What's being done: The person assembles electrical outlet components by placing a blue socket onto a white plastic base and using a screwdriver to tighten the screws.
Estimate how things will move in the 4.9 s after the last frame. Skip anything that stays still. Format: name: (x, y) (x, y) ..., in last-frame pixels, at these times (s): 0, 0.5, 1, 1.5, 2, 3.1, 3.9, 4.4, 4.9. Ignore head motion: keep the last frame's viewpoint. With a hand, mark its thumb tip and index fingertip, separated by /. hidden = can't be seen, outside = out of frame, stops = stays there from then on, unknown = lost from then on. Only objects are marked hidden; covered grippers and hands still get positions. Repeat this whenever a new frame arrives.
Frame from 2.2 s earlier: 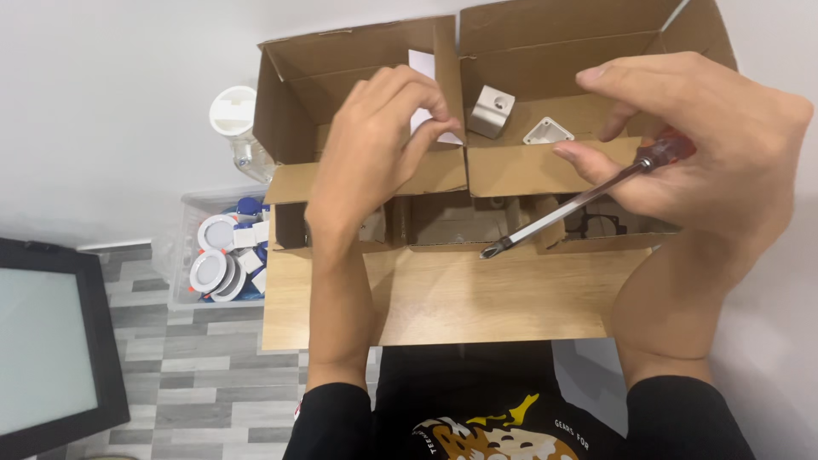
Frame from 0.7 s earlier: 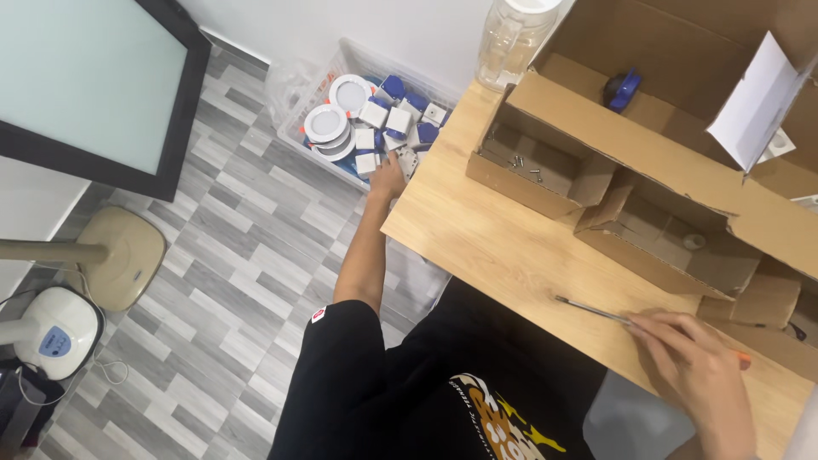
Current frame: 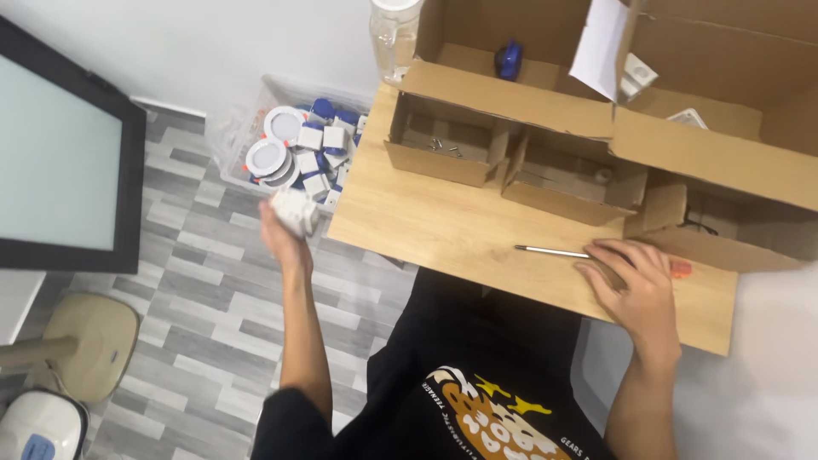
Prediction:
white and blue socket assembly: (295, 211) (537, 341) (569, 353) (560, 358) (558, 359) (562, 364) (583, 340) (592, 304) (574, 282)
left hand: (263, 205)/(279, 191) (486, 362)/(523, 306) (495, 341)/(485, 323) (496, 341)/(484, 337) (495, 349)/(487, 336) (494, 335)/(480, 335) (489, 338)/(480, 332) stops
right hand: (579, 261)/(587, 251) (519, 359)/(559, 310) (548, 370)/(592, 339) (542, 375)/(586, 343) (540, 377)/(583, 344) (544, 381)/(588, 351) (557, 355)/(611, 324) (569, 318)/(620, 288) (559, 298)/(594, 264)

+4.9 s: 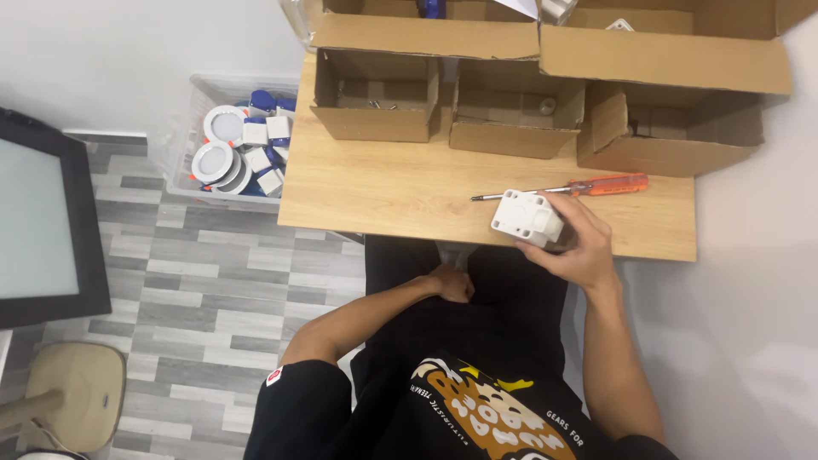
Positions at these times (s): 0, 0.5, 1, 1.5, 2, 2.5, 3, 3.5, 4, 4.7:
white and blue socket assembly: (528, 218) (521, 214) (521, 213) (523, 212) (523, 208) (522, 201) (520, 204) (521, 205) (525, 200) (523, 198)
small round white cap: hidden (523, 211) (514, 208) (511, 209) (514, 204) (514, 201) (514, 199) (514, 197) hidden hidden
left hand: (473, 302)/(464, 301) (474, 298)/(465, 294) (477, 280)/(472, 283) (519, 214)/(531, 192) (531, 209)/(527, 196) (516, 209)/(531, 189) (532, 212)/(538, 191) (529, 208)/(530, 187) (522, 194)/(532, 192) (511, 184)/(534, 187)
right hand: (517, 239)/(543, 196) (513, 232)/(532, 190) (512, 232)/(530, 189) (511, 229)/(531, 189) (513, 224)/(530, 182) (511, 223)/(527, 183) (509, 223)/(528, 187) (510, 221)/(528, 183) stops

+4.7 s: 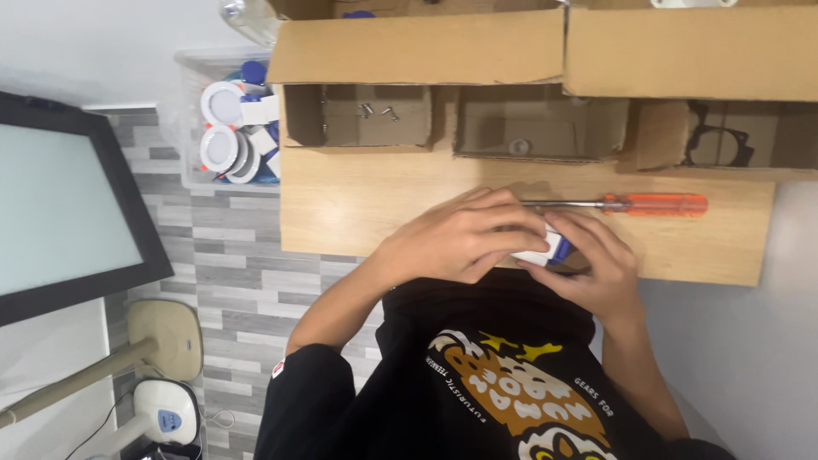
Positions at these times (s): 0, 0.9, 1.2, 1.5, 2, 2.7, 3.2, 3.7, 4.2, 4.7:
white and blue socket assembly: (538, 245) (536, 245) (540, 245) (537, 245) (540, 242) (537, 240) (530, 239) (537, 241) (527, 238) (488, 212)
small round white cap: hidden hidden hidden hidden hidden hidden (494, 167) (502, 132) stops
left hand: (521, 241)/(549, 246) (525, 248)/(539, 248) (536, 257)/(542, 247) (525, 246)/(542, 253) (550, 262)/(534, 238) (548, 258)/(535, 236) (508, 184)/(501, 188) (534, 231)/(525, 220) (545, 269)/(543, 234) (507, 239)/(498, 209)
right hand: (522, 254)/(548, 215) (517, 248)/(543, 214) (517, 247)/(544, 215) (516, 250)/(544, 212) (518, 252)/(544, 215) (518, 252)/(544, 213) (520, 253)/(544, 215) (517, 255)/(546, 211) (641, 222)/(669, 202) (663, 233)/(686, 220)

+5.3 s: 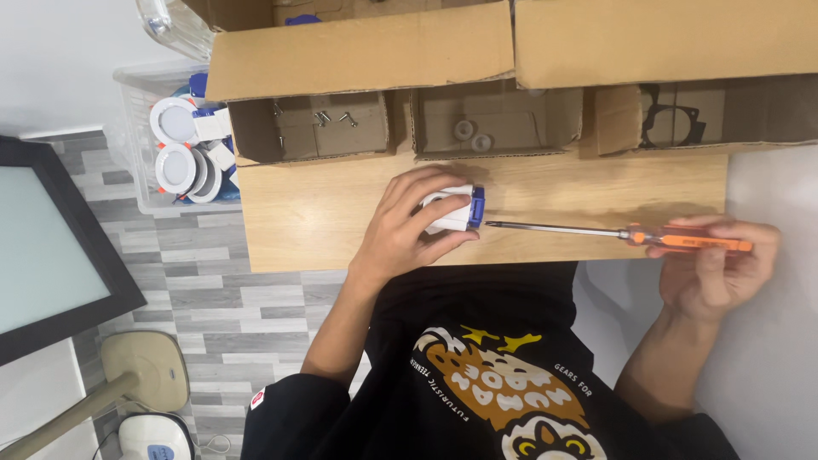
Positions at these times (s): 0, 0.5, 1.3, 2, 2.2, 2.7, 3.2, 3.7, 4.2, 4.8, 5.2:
orange-handled screwdriver: (620, 234) (604, 233) (603, 228) (597, 237) (594, 236) (594, 238) (592, 240) (596, 237) (595, 232) (592, 239) (597, 233)
left hand: (479, 237)/(466, 200) (478, 237)/(465, 199) (480, 234)/(465, 199) (478, 236)/(463, 199) (478, 236)/(463, 200) (477, 237)/(462, 199) (477, 236)/(462, 200) (477, 232)/(475, 196) (465, 224)/(475, 192) stops
right hand: (712, 243)/(718, 232) (687, 242)/(695, 226) (687, 230)/(684, 219) (645, 257)/(665, 246) (656, 258)/(663, 232) (643, 253)/(659, 242) (654, 232)/(643, 230) (637, 257)/(664, 232) (641, 241)/(652, 228) (643, 238)/(653, 223) (640, 260)/(662, 225)

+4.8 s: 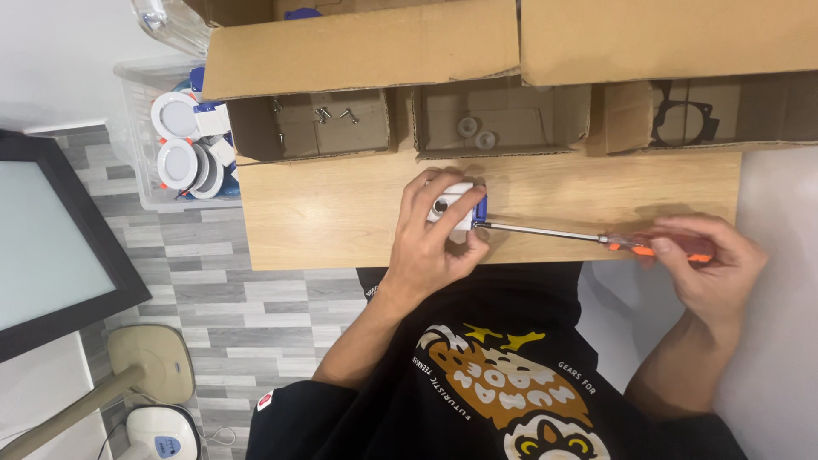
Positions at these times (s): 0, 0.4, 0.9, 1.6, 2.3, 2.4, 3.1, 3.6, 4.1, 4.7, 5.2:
orange-handled screwdriver: (599, 239) (604, 234) (605, 239) (607, 231) (612, 231) (609, 233) (607, 234) (619, 234) (618, 223) stops
small metal screw: (477, 224) (478, 224) (477, 223) (477, 221) (478, 225) (478, 224) (479, 225) (481, 223) (428, 181) (353, 123) (353, 123)
left hand: (469, 223)/(480, 192) (470, 222)/(482, 192) (469, 222)/(480, 192) (469, 222)/(481, 192) (472, 223)/(480, 192) (471, 223)/(481, 192) (473, 223)/(481, 192) (482, 222)/(480, 193) (445, 208)/(433, 200) (415, 198)/(399, 204) (493, 236)/(465, 192)
right hand: (652, 237)/(663, 222) (648, 260)/(672, 224) (659, 253)/(675, 239) (659, 247)/(679, 231) (656, 251)/(688, 231) (678, 244)/(675, 210) (689, 231)/(665, 211) (684, 246)/(693, 234) (687, 238)/(694, 225) (672, 251)/(694, 230) (701, 236)/(706, 223)

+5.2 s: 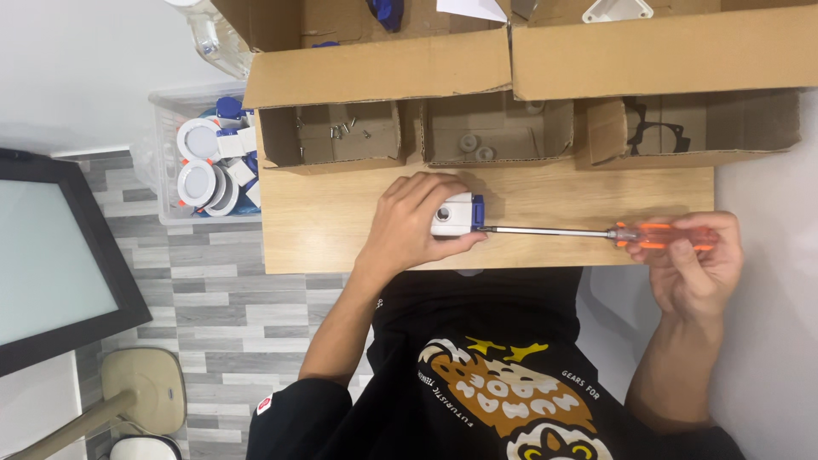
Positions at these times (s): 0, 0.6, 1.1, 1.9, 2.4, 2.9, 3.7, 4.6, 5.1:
orange-handled screwdriver: (606, 234) (606, 228) (596, 229) (588, 235) stops
right hand: (679, 239)/(683, 228) (678, 232)/(685, 225) (664, 231)/(670, 223) (674, 227)/(646, 230) (629, 256)/(634, 234) (638, 240)/(637, 234) (631, 244)/(636, 239) (640, 247)/(630, 223) (632, 249)/(643, 241)

